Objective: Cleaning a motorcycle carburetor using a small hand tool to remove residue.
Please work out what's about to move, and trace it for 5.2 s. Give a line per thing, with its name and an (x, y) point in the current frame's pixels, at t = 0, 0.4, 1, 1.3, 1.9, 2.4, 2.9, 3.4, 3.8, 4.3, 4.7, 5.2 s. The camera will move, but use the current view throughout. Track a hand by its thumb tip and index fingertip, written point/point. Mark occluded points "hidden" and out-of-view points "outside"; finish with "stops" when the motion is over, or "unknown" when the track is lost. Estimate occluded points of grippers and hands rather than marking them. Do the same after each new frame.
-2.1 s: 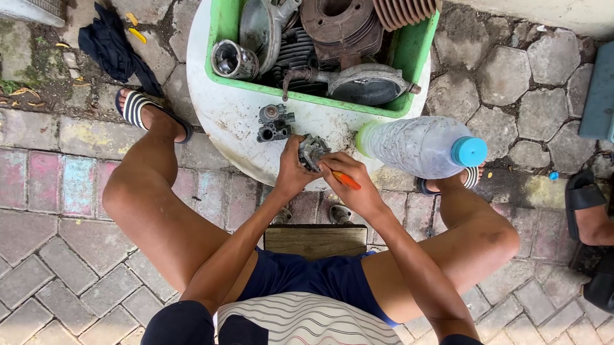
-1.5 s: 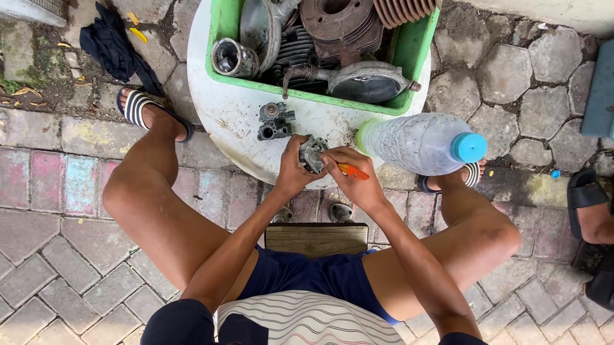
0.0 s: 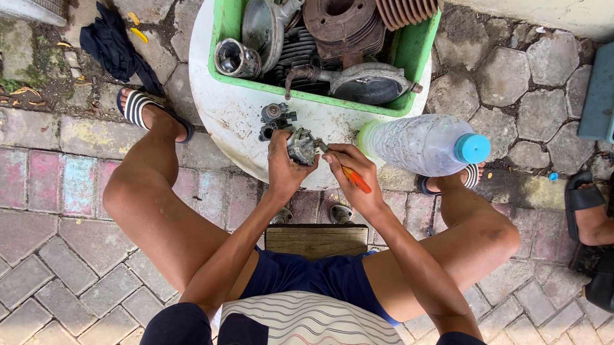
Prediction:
grey metal carburetor: (302, 147) (302, 146) (307, 150) (305, 148) (308, 154) (312, 170) (310, 170) (310, 169) (313, 172) stops
small orange-handled brush: (345, 170) (343, 176) (341, 185) (341, 178) (370, 169) (361, 190) (355, 189) (362, 184) (365, 181) (373, 178) (353, 182) (349, 180)
left hand: (317, 154)/(296, 136) (317, 158)/(293, 137) (321, 158)/(298, 133) (322, 162)/(294, 131) (321, 170)/(305, 141) (322, 165)/(325, 141) (317, 156)/(321, 135) (316, 159)/(322, 139) (317, 188)/(323, 155) (322, 200)/(326, 161) (327, 201)/(327, 161) (328, 192)/(324, 154)
right hand: (332, 154)/(323, 160) (328, 160)/(322, 167) (327, 168)/(324, 166) (327, 165)/(323, 163) (369, 153)/(347, 163) (345, 169)/(334, 179) (333, 176)/(329, 182) (341, 169)/(336, 173) (346, 167)/(339, 176) (358, 160)/(351, 179) (336, 167)/(340, 185) (330, 168)/(332, 180)

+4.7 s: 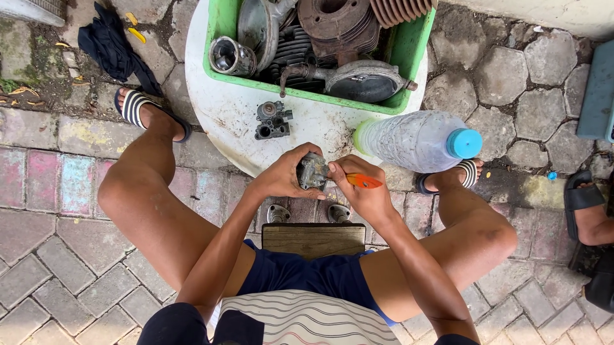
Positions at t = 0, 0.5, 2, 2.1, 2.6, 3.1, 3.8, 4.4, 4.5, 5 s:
grey metal carburetor: (313, 172) (312, 168) (309, 164) (312, 164) (311, 166) (309, 161) (312, 156) (312, 150) (313, 152) (311, 155)
small orange-handled brush: (348, 178) (344, 177) (349, 168) (352, 171) (349, 182) (346, 163) (333, 170) (339, 160) stops
left hand: (324, 199)/(323, 159) (325, 189)/(320, 152) (325, 184)/(313, 148) (327, 185)/(316, 148) (328, 186)/(317, 151) (326, 178)/(304, 145) (322, 177)/(313, 142) (298, 146)/(305, 143) (300, 147)/(307, 145) (296, 148)/(303, 142)
right hand: (331, 164)/(335, 181) (325, 165)/(327, 177) (322, 163)/(324, 178) (328, 159)/(329, 170) (321, 175)/(321, 178) (328, 156)/(328, 163) (314, 162)/(313, 161) (324, 147)/(320, 157) (324, 146)/(324, 157) (318, 147)/(318, 160)

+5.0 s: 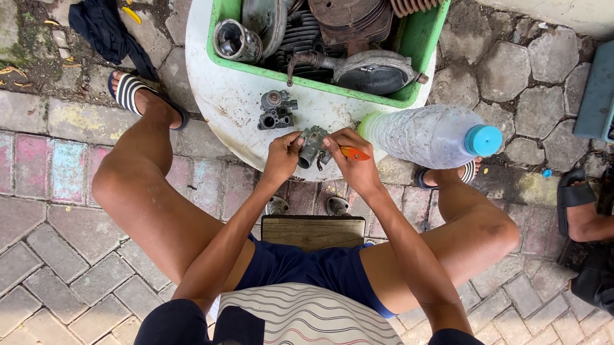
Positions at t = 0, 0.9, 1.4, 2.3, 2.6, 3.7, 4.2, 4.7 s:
small orange-handled brush: (343, 149) (339, 153) (344, 150) (341, 156) (347, 147) (345, 155) (350, 159) (353, 163)
right hand: (326, 138)/(325, 151) (322, 143)/(324, 154) (326, 140)/(323, 158) (320, 145)/(319, 162) (328, 136)/(325, 157) (328, 143)/(325, 167) (330, 148)/(329, 170) (331, 154)/(330, 176)

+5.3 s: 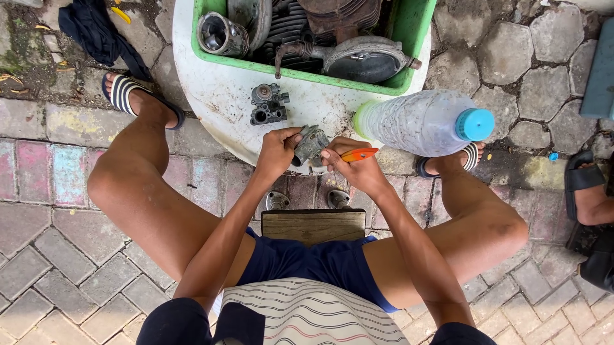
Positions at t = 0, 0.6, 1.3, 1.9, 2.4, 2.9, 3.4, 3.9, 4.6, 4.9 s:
grey metal carburetor: (311, 146) (312, 146) (312, 145) (310, 144) (312, 144) (310, 144) (307, 144) (302, 141) (300, 134) (298, 131)
small orange-handled brush: (344, 157) (348, 163) (349, 153) (345, 149) (349, 158) (350, 167) (350, 171) (343, 173) (340, 173) (347, 154)
left hand: (298, 134)/(303, 129) (299, 133)/(305, 127) (299, 133)/(305, 126) (300, 133)/(305, 127) (300, 133)/(305, 128) (295, 135)/(301, 132) (286, 137)/(292, 132) (282, 136)/(286, 133) (281, 141)/(288, 142) (281, 140)/(285, 143)
right hand: (322, 151)/(326, 170) (323, 160)/(328, 178) (326, 145)/(328, 166) (326, 137)/(332, 155) (332, 147)/(337, 165) (333, 154)/(333, 166) (332, 158)/(331, 170) (329, 162)/(330, 172) (319, 160)/(319, 162) (329, 141)/(325, 152)

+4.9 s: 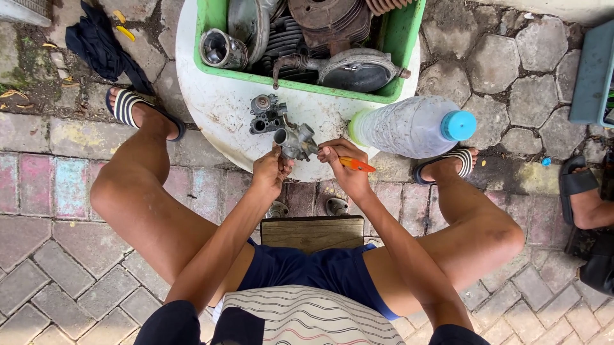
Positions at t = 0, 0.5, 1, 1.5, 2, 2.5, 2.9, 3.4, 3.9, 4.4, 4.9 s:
small orange-handled brush: (341, 160) (329, 155) (328, 151) (334, 143) (342, 162) (341, 170) (326, 188) (338, 178) (337, 177) (332, 181) (338, 175)
left hand: (278, 150)/(282, 153) (292, 143)/(288, 136) (288, 142)/(286, 135) (290, 140)/(290, 136) (294, 145)/(296, 151) (296, 148)/(298, 162) (291, 147)/(292, 162) stops
right hand: (323, 148)/(319, 158) (313, 145)/(312, 152) (307, 137)/(311, 152) (317, 133)/(318, 148) (327, 158)/(324, 152) (329, 162)/(324, 155) (315, 182)/(308, 177) (330, 169)/(322, 165) (325, 171)/(319, 168) (322, 176)/(315, 176) (328, 170)/(321, 169)

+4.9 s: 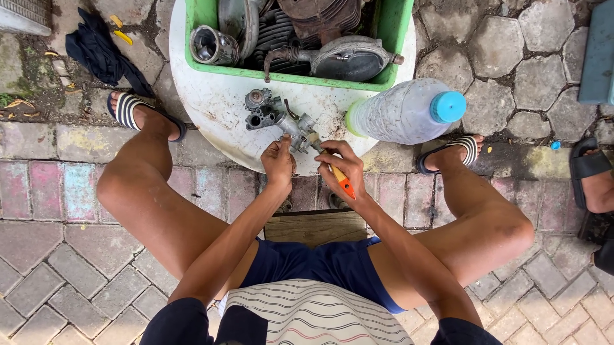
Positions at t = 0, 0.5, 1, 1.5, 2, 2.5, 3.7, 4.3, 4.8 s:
grey metal carburetor: (297, 130) (298, 132) (303, 130) (299, 121) (300, 125) (306, 146) stops
small orange-handled brush: (333, 167) (334, 168) (343, 160) (322, 154) (309, 140) (323, 131) (320, 133) (322, 138) (324, 139)
left hand: (287, 138)/(288, 154) (286, 139)/(287, 156) (289, 138)/(292, 150) (284, 132)/(292, 133) (285, 134)/(291, 125) (293, 137)/(301, 134) stops
right hand: (322, 161)/(316, 161) (323, 160)/(316, 161) (327, 153)/(319, 150) (310, 151)/(303, 146) (297, 135)/(288, 130) (313, 126)/(304, 123) (314, 129)/(299, 122) (318, 132)/(305, 127) (318, 133)/(304, 132)

